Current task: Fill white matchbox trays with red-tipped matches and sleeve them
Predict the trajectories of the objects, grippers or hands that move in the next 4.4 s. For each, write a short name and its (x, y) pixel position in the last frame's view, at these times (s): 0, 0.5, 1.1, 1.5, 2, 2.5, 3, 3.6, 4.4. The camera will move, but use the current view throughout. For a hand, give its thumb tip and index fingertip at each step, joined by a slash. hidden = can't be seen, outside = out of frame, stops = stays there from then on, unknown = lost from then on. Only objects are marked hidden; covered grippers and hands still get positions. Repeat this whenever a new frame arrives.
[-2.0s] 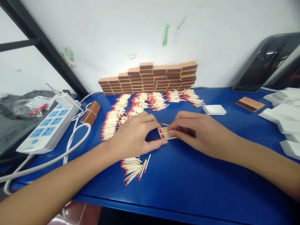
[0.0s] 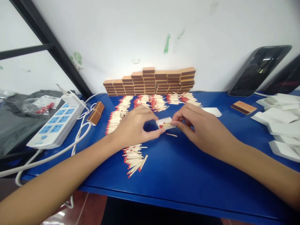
white matchbox tray with matches: (165, 124) (162, 119) (160, 114) (164, 123) (158, 111) (158, 116) (165, 121) (160, 114) (153, 104)
single red-tipped match: (172, 135) (167, 141) (167, 125) (169, 121) hidden hidden hidden hidden hidden
small bunch of red-tipped matches: (143, 163) (143, 163) (143, 163) (143, 163) (142, 163) (164, 136) (166, 120) hidden hidden
left hand: (165, 131)/(160, 124) (161, 125)/(156, 119) (161, 121)/(154, 115) (163, 131)/(160, 123) (157, 116)/(151, 112) (158, 122)/(153, 115) (165, 128)/(163, 119) (158, 121)/(155, 115) (155, 110)/(147, 106)
right hand: (174, 121)/(176, 124) (170, 141)/(174, 143) (171, 123)/(174, 123) (174, 119)/(176, 122) (148, 165)/(145, 159) (167, 134)/(170, 136) (171, 121)/(172, 121) (159, 134)/(157, 135) (139, 167)/(138, 161)

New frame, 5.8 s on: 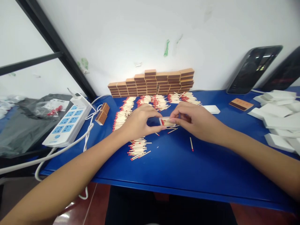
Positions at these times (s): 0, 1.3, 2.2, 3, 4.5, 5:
white matchbox tray with matches: (167, 122) (161, 112) (162, 115) (164, 119) (165, 122) (167, 124)
small bunch of red-tipped matches: (168, 122) (172, 130) (168, 131) hidden hidden hidden
single red-tipped match: (192, 144) (192, 144) (192, 144) (192, 144) (186, 143) (169, 124)
left hand: (167, 129)/(164, 122) (161, 116)/(155, 113) (163, 119)/(157, 115) (164, 123)/(159, 119) (165, 128)/(162, 122) (166, 131)/(163, 124)
right hand: (169, 119)/(173, 122) (174, 129)/(179, 129) (171, 129)/(176, 131) (182, 128)/(178, 128) (187, 139)/(191, 142) (172, 123)/(173, 125)

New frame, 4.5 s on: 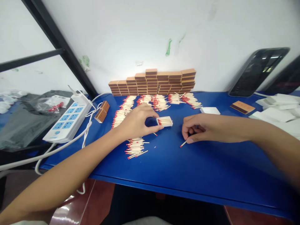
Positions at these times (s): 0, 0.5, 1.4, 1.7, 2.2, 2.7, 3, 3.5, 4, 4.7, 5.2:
white matchbox tray with matches: (165, 122) (166, 124) (162, 114) (162, 114) (163, 115) (164, 118) (163, 115) (160, 113) (163, 115) (167, 126) (168, 125)
single red-tipped match: (184, 143) (168, 124) hidden hidden hidden hidden hidden hidden hidden hidden hidden
small bunch of red-tipped matches: hidden hidden hidden (139, 154) (146, 151) (137, 164) (154, 150) (169, 124) (171, 124) (167, 123) hidden
left hand: (164, 128)/(161, 121) (165, 131)/(162, 124) (161, 120)/(156, 114) (161, 121)/(157, 116) (162, 121)/(156, 116) (164, 123)/(159, 118) (163, 121)/(157, 116) (160, 120)/(155, 114) (162, 121)/(157, 115) (163, 128)/(162, 127) (165, 131)/(162, 126)
right hand: (185, 139)/(189, 142) (172, 123)/(173, 125) (149, 151)/(145, 144) (146, 151)/(148, 153) (151, 150)/(154, 153) (141, 160)/(143, 162) (157, 144)/(164, 149) (173, 122)/(177, 126) (173, 125)/(179, 128) (170, 122)/(172, 125) (172, 123)/(176, 124)

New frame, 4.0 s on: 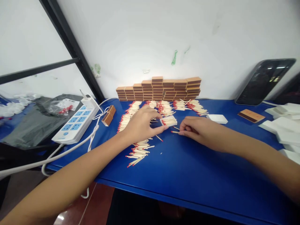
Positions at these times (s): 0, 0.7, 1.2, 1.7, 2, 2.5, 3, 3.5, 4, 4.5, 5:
white matchbox tray with matches: (169, 121) (173, 133) (173, 132) (172, 131) (171, 131) (174, 134) (171, 131) (172, 133) (170, 131) (171, 129) (172, 127)
left hand: (167, 127)/(162, 121) (168, 134)/(167, 133) (170, 137)/(167, 132) (170, 138)/(166, 131) (169, 138)/(166, 131) (172, 139)/(169, 132) (170, 137)/(167, 131) (170, 139)/(167, 133) (169, 136)/(166, 130) (170, 135)/(166, 130) (169, 134)/(166, 128)
right hand: (178, 132)/(184, 135) (175, 129)/(177, 132) (177, 130)/(181, 131) (176, 127)/(179, 129) (177, 129)/(177, 131) (176, 127)/(178, 130) (179, 129)/(183, 130) (179, 128)/(179, 132) (175, 130)/(172, 132) (224, 106)/(228, 106) (234, 109)/(241, 106)

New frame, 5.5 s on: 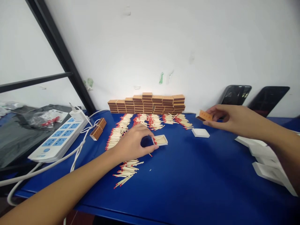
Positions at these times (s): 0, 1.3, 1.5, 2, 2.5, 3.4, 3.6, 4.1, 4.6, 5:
white matchbox tray with matches: (160, 141) (160, 144) (160, 145) (162, 148) (162, 146) (162, 143) (154, 128) stops
orange-brown matchbox: (205, 116) (166, 117) (142, 94) (113, 96) hidden hidden hidden hidden hidden hidden
orange-brown matchbox sleeve: (101, 124) (101, 124) (101, 124) (101, 124) (101, 124) (134, 108) (167, 119) (168, 124) stops
left hand: (159, 147)/(155, 141) (160, 153)/(156, 145) (160, 154)/(156, 145) (161, 157)/(156, 146) unknown
right hand: (204, 121)/(206, 116) (170, 121)/(168, 116) (146, 102)/(146, 97) (120, 99)/(123, 97) (110, 113)/(105, 110) (133, 105)/(133, 108) (168, 114)/(167, 117) (169, 117)/(168, 120) stops

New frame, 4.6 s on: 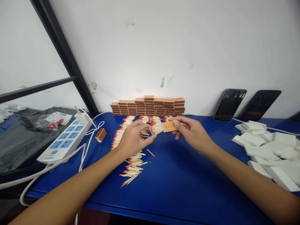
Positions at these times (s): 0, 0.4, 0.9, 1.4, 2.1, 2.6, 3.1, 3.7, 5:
orange-brown matchbox sleeve: (170, 126) (169, 127) (158, 140) (133, 101) (112, 103) stops
left hand: (154, 135)/(152, 129) (154, 136)/(153, 129) (162, 147)/(158, 129) (131, 109)/(127, 104) (113, 102)/(109, 101) (132, 109)/(129, 107) (131, 110)/(129, 113) stops
right hand: (172, 120)/(169, 122) (170, 122)/(168, 122) (164, 130)/(156, 122) (167, 132)/(164, 116) (167, 130)/(166, 126) (175, 123)/(173, 119) (157, 107)/(160, 101) (159, 104)/(156, 96) (161, 112)/(156, 105)

